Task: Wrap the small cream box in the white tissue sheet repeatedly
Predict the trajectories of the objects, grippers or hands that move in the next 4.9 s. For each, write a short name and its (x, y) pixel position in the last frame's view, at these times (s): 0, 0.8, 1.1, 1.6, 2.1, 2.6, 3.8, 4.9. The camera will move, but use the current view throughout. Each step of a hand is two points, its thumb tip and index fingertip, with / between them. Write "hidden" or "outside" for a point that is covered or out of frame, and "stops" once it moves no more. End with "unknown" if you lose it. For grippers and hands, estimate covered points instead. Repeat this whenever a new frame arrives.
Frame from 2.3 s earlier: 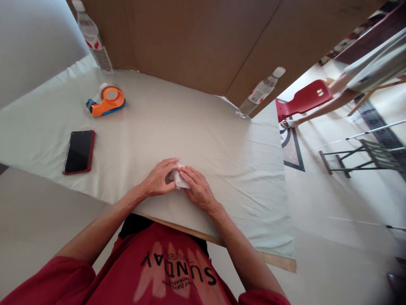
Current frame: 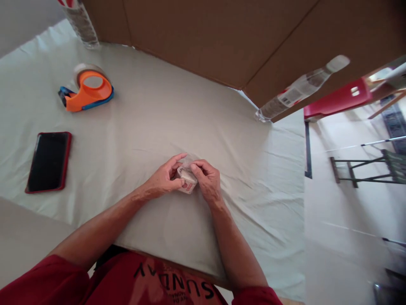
small cream box: (187, 180) (185, 181) (186, 180) (184, 181) (184, 179) (184, 179) (184, 178) (180, 185)
white tissue sheet: (187, 175) (184, 177) (185, 177) (184, 178) (183, 177) (181, 178) (180, 182) (175, 183)
left hand: (186, 182)/(187, 155) (184, 178)/(186, 157) (184, 176)/(186, 157) (185, 174)/(186, 160) (182, 172)/(185, 160) (178, 174)/(184, 158) (176, 173)/(180, 153) (182, 171)/(179, 146)
right hand: (191, 165)/(188, 167) (189, 173)/(184, 173) (182, 188)/(184, 172) (183, 186)/(182, 173) (182, 185)/(180, 172) (179, 188)/(185, 165) (191, 175)/(191, 168) (192, 152)/(194, 157)

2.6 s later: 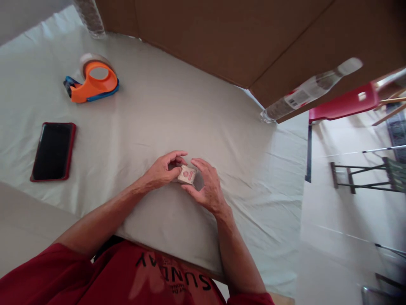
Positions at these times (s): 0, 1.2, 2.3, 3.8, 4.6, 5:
white tissue sheet: (187, 175) (185, 178) (179, 180) (189, 164) (174, 182) (170, 186)
left hand: (182, 171)/(188, 155) (179, 169)/(184, 150) (186, 168)/(184, 143) (166, 154)/(169, 146) (173, 165)/(181, 163) (177, 181)/(190, 155)
right hand: (182, 185)/(189, 162) (195, 172)/(194, 165) (196, 149)/(198, 154) (219, 160)/(214, 159) (188, 203)/(183, 195) (183, 184)/(188, 165)

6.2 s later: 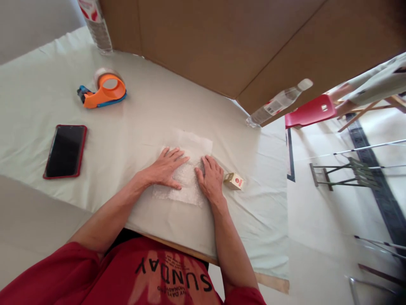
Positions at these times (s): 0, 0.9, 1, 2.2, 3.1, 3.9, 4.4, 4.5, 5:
small cream box: (234, 180) (197, 175) (186, 168) (184, 168) (187, 167) (187, 177) (187, 179) (187, 179) (181, 179)
white tissue sheet: (186, 168) (186, 168) (186, 168) (186, 168) (185, 152) (193, 161) (193, 163) (194, 164) (195, 167)
left hand: (181, 188)/(188, 159) (179, 186)/(186, 155) (179, 185)/(186, 154) (176, 184)/(185, 154) (186, 170)/(184, 166) (187, 172)/(182, 175) (189, 174)/(185, 176) (189, 174)/(185, 176) (176, 171)/(179, 162)
right hand: (197, 168)/(200, 158) (199, 181)/(197, 165) (190, 176)/(183, 160) (188, 178)/(185, 160) (193, 165)/(193, 168) (195, 177)/(196, 180) (197, 179)/(198, 179) (203, 178)/(205, 173) (185, 188)/(182, 179)

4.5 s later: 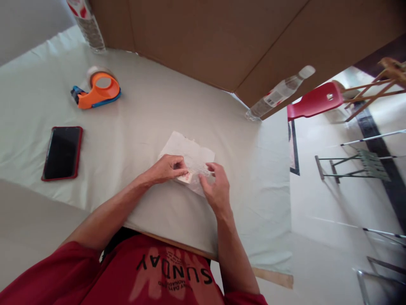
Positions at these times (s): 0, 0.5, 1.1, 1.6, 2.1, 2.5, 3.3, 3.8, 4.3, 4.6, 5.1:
small cream box: (185, 176) (179, 176) (173, 172) (174, 172) (179, 173) (187, 176) (189, 179) (189, 178) (189, 179) (191, 180) (186, 177)
white tissue sheet: (188, 160) (189, 159) (187, 158) (192, 158) (195, 158) (199, 167) (190, 162) (193, 163) (193, 163) (194, 163) (188, 160)
left hand: (187, 171)/(183, 173) (174, 168)/(177, 159) (165, 164)/(157, 157) (175, 166)/(170, 163) (180, 162)/(175, 163) (181, 173)/(184, 174) (182, 177)/(184, 175) (184, 177)/(184, 177) (183, 180)/(188, 180) (184, 179)/(191, 174) (182, 178)/(189, 168)
right hand: (202, 175)/(203, 169) (183, 185)/(180, 176) (179, 179)/(179, 173) (177, 176)/(178, 173) (179, 181)/(181, 170) (208, 184)/(208, 181) (198, 177)/(208, 162) (196, 176)/(206, 164) (198, 173)/(205, 162) (197, 172)/(202, 162) (186, 183)/(190, 161)

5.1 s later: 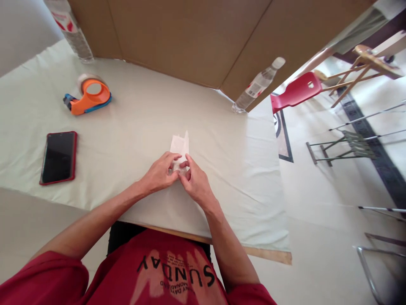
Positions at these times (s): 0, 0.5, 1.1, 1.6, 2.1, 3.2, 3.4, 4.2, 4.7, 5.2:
white tissue sheet: (180, 152) (180, 153) (180, 155) (181, 154) (181, 169) (179, 160) (178, 158) (177, 166) stops
left hand: (176, 170)/(181, 160) (181, 168)/(177, 170) (180, 169)/(178, 170) (181, 168)/(184, 166) (179, 169)/(178, 156) (177, 162)/(179, 153) (176, 161)/(174, 147) (176, 161)/(176, 147) (176, 161)/(178, 148) (175, 159)/(178, 151)
right hand: (181, 175)/(183, 154) (187, 175)/(183, 153) (189, 155)/(192, 149) (182, 150)/(182, 152) (185, 170)/(176, 166) (180, 159)/(179, 154) (177, 164)/(179, 151) (180, 159)/(178, 155) (179, 154)/(178, 159) (175, 172)/(174, 158)

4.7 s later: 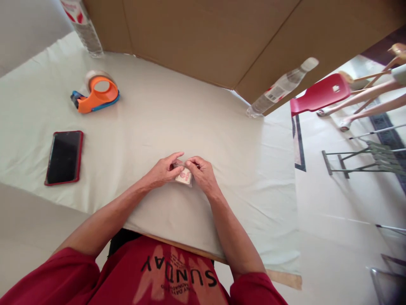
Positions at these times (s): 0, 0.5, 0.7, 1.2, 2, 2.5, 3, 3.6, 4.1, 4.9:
white tissue sheet: (184, 174) (184, 174) (183, 174) (182, 174) (182, 172) (182, 171) (185, 166) (187, 166) (187, 172) (191, 162)
left hand: (182, 169)/(185, 154) (182, 166)/(185, 158) (182, 166)/(185, 161) (180, 170)/(182, 168) (179, 174)/(183, 158) (181, 180)/(187, 159) (184, 177)/(186, 146) (179, 158)/(179, 159) (175, 153)/(173, 153) (167, 158)/(165, 161)
right hand: (187, 162)/(185, 167) (181, 180)/(181, 166) (183, 181)/(182, 168) (183, 179)/(180, 170) (185, 173)/(184, 167) (188, 164)/(185, 166) (195, 150)/(192, 153) (207, 144)/(205, 147) (203, 153)/(200, 158) (209, 151)/(207, 159)

